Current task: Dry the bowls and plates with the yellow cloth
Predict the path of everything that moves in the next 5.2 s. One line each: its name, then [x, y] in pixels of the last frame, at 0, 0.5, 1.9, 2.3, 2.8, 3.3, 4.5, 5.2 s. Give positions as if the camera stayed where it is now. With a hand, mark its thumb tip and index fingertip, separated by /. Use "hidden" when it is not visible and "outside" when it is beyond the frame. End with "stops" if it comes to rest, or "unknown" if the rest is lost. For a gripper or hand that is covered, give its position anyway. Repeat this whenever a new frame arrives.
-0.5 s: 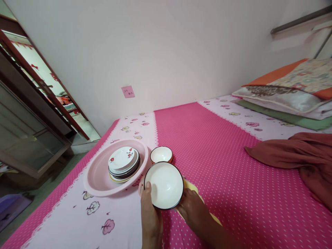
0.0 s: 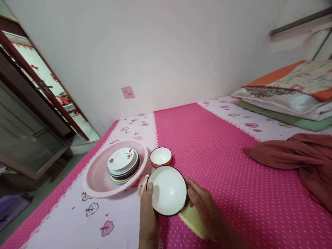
shallow orange bowl with white inside: [167, 191] [175, 190] [214, 155] stops
yellow cloth: [193, 217] [193, 217] [195, 210] [195, 210] [193, 213] [194, 198] [203, 192] [210, 182]
left hand: [151, 182]/[152, 174] [163, 182]/[163, 173] [185, 197]/[182, 185] [185, 197]/[182, 184] [178, 194]/[178, 185] [157, 185]/[158, 183] [166, 165]/[163, 162] [165, 170]/[166, 173]
right hand: [187, 188]/[177, 179] [188, 184]/[181, 182] [216, 159]/[219, 163] [217, 159]/[218, 164] [183, 195]/[181, 191] [186, 177]/[183, 183] [189, 174]/[186, 174] [197, 167]/[190, 172]

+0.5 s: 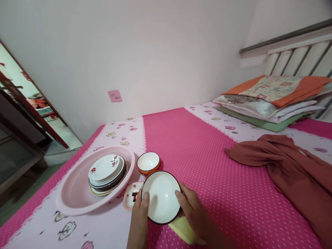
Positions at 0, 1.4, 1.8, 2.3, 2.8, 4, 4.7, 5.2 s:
shallow orange bowl with white inside: [161, 197] [199, 159] stops
deep orange bowl with white inside: [148, 163] [148, 163] [148, 163] [148, 163] [148, 163] [148, 162] [152, 164] [165, 187]
yellow cloth: [183, 228] [179, 216] [179, 216] [178, 217] [175, 202] [176, 196] [180, 186] [188, 188]
left hand: [148, 190]/[149, 180] [172, 203]/[169, 191] [171, 204]/[169, 190] [165, 201]/[165, 191] [143, 194]/[144, 192] [154, 171]/[150, 169] [152, 176]/[153, 180] [148, 213]/[162, 212]
right hand: [174, 190]/[168, 188] [201, 162]/[204, 166] [201, 162]/[203, 166] [169, 202]/[168, 197] [173, 182]/[170, 188] [176, 179]/[173, 179] [184, 171]/[177, 176] [183, 171]/[173, 172]

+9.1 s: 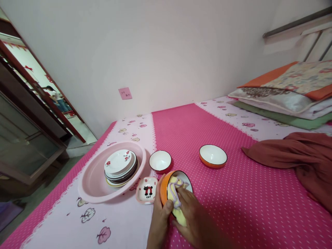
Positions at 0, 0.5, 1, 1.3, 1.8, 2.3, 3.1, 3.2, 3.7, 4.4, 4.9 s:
yellow cloth: [176, 198] [181, 198] [182, 196] [180, 194] [183, 194] [182, 193] [180, 194] [177, 196] [176, 199] [182, 194] [175, 190]
left hand: [169, 198]/[167, 178] [177, 204]/[163, 174] [179, 199]/[163, 174] [180, 205]/[163, 174] [181, 203]/[163, 173] [181, 201]/[164, 173] [178, 200]/[166, 176] [174, 198]/[167, 177] [170, 198]/[161, 175] [185, 207]/[161, 173] [179, 197]/[164, 175]
right hand: [179, 217]/[167, 189] [177, 211]/[171, 181] [179, 206]/[177, 182] [178, 207]/[172, 182] [177, 204]/[175, 180] [178, 202]/[177, 179] [181, 207]/[176, 182] [181, 209]/[171, 185] [177, 210]/[171, 187] [177, 205]/[180, 181] [179, 205]/[169, 187]

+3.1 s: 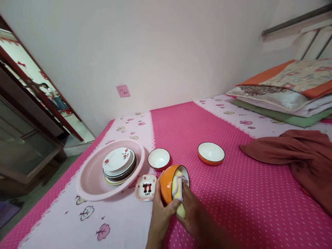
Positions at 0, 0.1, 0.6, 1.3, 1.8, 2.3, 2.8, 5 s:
deep orange bowl with white inside: [174, 185] [172, 186] [170, 187] [173, 185] [173, 183] [169, 184] [173, 181] [166, 186]
yellow cloth: [178, 191] [176, 193] [174, 195] [180, 191] [174, 187] [170, 191] [175, 187] hidden
left hand: [177, 196]/[164, 174] [172, 195]/[166, 175] [169, 195]/[160, 173] [184, 203]/[159, 171] [177, 193]/[163, 173] [170, 188]/[162, 172] [175, 184]/[164, 172] [169, 189]/[161, 177]
right hand: [179, 204]/[175, 179] [180, 205]/[169, 182] [176, 207]/[169, 184] [175, 201]/[178, 178] [178, 202]/[168, 184] [175, 203]/[161, 191] [175, 203]/[167, 182] unknown

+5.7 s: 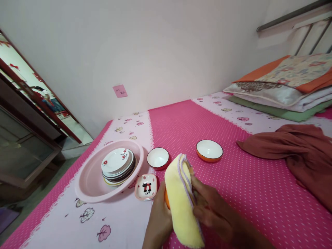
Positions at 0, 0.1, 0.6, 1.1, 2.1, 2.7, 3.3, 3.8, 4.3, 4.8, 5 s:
deep orange bowl with white inside: [175, 193] [175, 194] [178, 194] [177, 195] [173, 197] [171, 192] [170, 190] [170, 196] [170, 195] [166, 192] [168, 192]
yellow cloth: [182, 200] [181, 200] [188, 199] [185, 202] [183, 214] [181, 210] [182, 207] [179, 213] [179, 209] stops
right hand: [191, 211]/[182, 176] [194, 205]/[185, 175] [187, 193]/[181, 170] [189, 193]/[180, 164] [180, 197]/[168, 180] [184, 189]/[174, 170] [181, 182]/[174, 173] [184, 201]/[169, 174] [180, 193]/[168, 177] [180, 191]/[172, 174] [175, 185]/[171, 172]

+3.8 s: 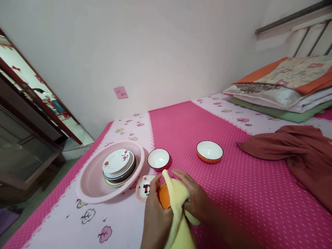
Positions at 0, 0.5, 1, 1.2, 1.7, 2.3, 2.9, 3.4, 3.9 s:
deep orange bowl with white inside: [171, 196] [170, 196] [167, 193] [168, 192] [165, 189] [163, 191] [164, 191] [157, 190] [166, 196]
yellow cloth: [179, 213] [180, 210] [180, 209] [181, 208] [179, 202] [175, 205] [177, 204] [172, 201] [183, 200]
left hand: [174, 202]/[165, 175] [175, 197]/[159, 172] [167, 194]/[154, 172] [165, 188]/[152, 174] [161, 186]/[158, 174] [169, 190]/[161, 177] [164, 197]/[152, 173] [149, 191]/[141, 177] [165, 194]/[162, 179]
right hand: [185, 202]/[169, 175] [180, 193]/[169, 177] [180, 192]/[172, 175] [176, 186]/[172, 173] [173, 183]/[167, 176] [177, 194]/[160, 173] [177, 189]/[160, 170] [168, 181]/[160, 170] [175, 182]/[163, 170]

